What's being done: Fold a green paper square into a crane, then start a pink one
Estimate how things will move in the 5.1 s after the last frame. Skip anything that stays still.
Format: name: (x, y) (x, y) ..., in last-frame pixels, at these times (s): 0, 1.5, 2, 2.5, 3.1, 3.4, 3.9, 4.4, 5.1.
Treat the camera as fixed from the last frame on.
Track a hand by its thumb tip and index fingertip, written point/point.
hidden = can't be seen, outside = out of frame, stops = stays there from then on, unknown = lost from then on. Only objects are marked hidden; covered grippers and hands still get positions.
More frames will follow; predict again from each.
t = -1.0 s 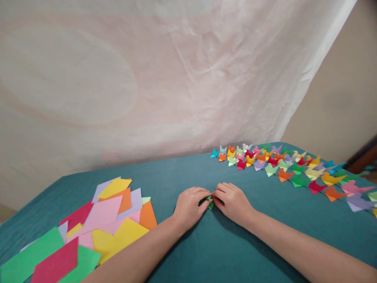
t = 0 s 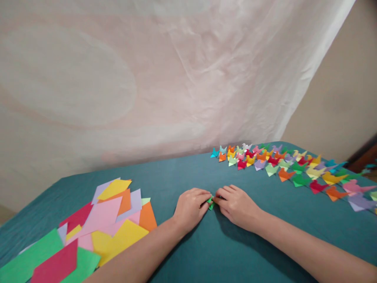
left hand: (211, 202)/(214, 198) (215, 213)/(216, 200) (213, 210)/(216, 199) (213, 212)/(216, 199) (214, 213)/(215, 199) (215, 214)/(216, 199) (216, 217)/(216, 199) (214, 210)/(214, 199) (212, 205)/(212, 200)
right hand: (219, 203)/(215, 203) (236, 244)/(214, 243) unknown

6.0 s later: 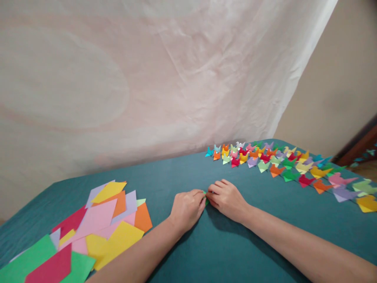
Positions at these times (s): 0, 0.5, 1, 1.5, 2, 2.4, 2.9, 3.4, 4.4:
left hand: (204, 199)/(206, 198) (204, 200)/(207, 199) (205, 201)/(207, 201) (206, 200)/(206, 201) (205, 199)/(206, 199) (205, 201)/(208, 201) (206, 206)/(209, 200) (195, 206)/(210, 199) (195, 208)/(209, 202)
right hand: (209, 197)/(209, 199) (209, 197)/(210, 200) (209, 196)/(208, 198) (210, 196)/(208, 198) (214, 198)/(206, 198) (213, 198)/(208, 200) (213, 198)/(209, 199) (212, 198)/(210, 201) (209, 212)/(205, 215)

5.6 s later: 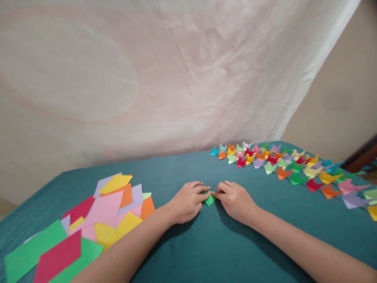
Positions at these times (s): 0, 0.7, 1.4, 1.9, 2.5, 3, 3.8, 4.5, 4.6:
left hand: (200, 203)/(214, 196) (201, 203)/(214, 198) (198, 200)/(214, 195) (199, 201)/(214, 196) (199, 193)/(208, 188) (202, 196)/(208, 190) (206, 198)/(210, 193) stops
right hand: (216, 195)/(214, 197) (212, 210)/(212, 211) (223, 198)/(212, 199) (218, 203)/(209, 208) (221, 199)/(210, 198) (216, 200)/(211, 196) (215, 197)/(211, 195) stops

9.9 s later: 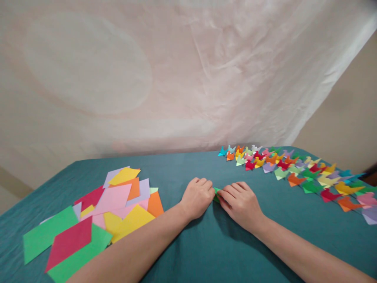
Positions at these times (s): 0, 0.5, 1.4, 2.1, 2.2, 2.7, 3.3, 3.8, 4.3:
left hand: (215, 193)/(210, 196) (214, 194)/(214, 194) (212, 197)/(217, 194) (209, 197)/(217, 194) (209, 197)/(216, 193) (213, 198)/(217, 197) (214, 202)/(218, 199) (216, 205)/(217, 201) (217, 205)/(220, 201)
right hand: (221, 196)/(219, 197) (222, 196)/(220, 198) (223, 201)/(220, 199) (229, 200)/(217, 197) stops

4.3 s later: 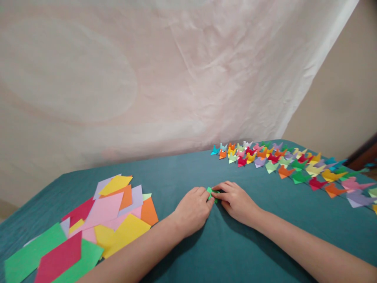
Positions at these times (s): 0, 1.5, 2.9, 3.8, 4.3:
left hand: (211, 206)/(213, 202) (208, 205)/(215, 200) (209, 205)/(215, 199) (209, 202)/(211, 184) (208, 196)/(210, 183)
right hand: (223, 198)/(211, 198) (225, 197)/(211, 198) (226, 196)/(212, 195) (217, 199)/(218, 191) (218, 201)/(214, 187)

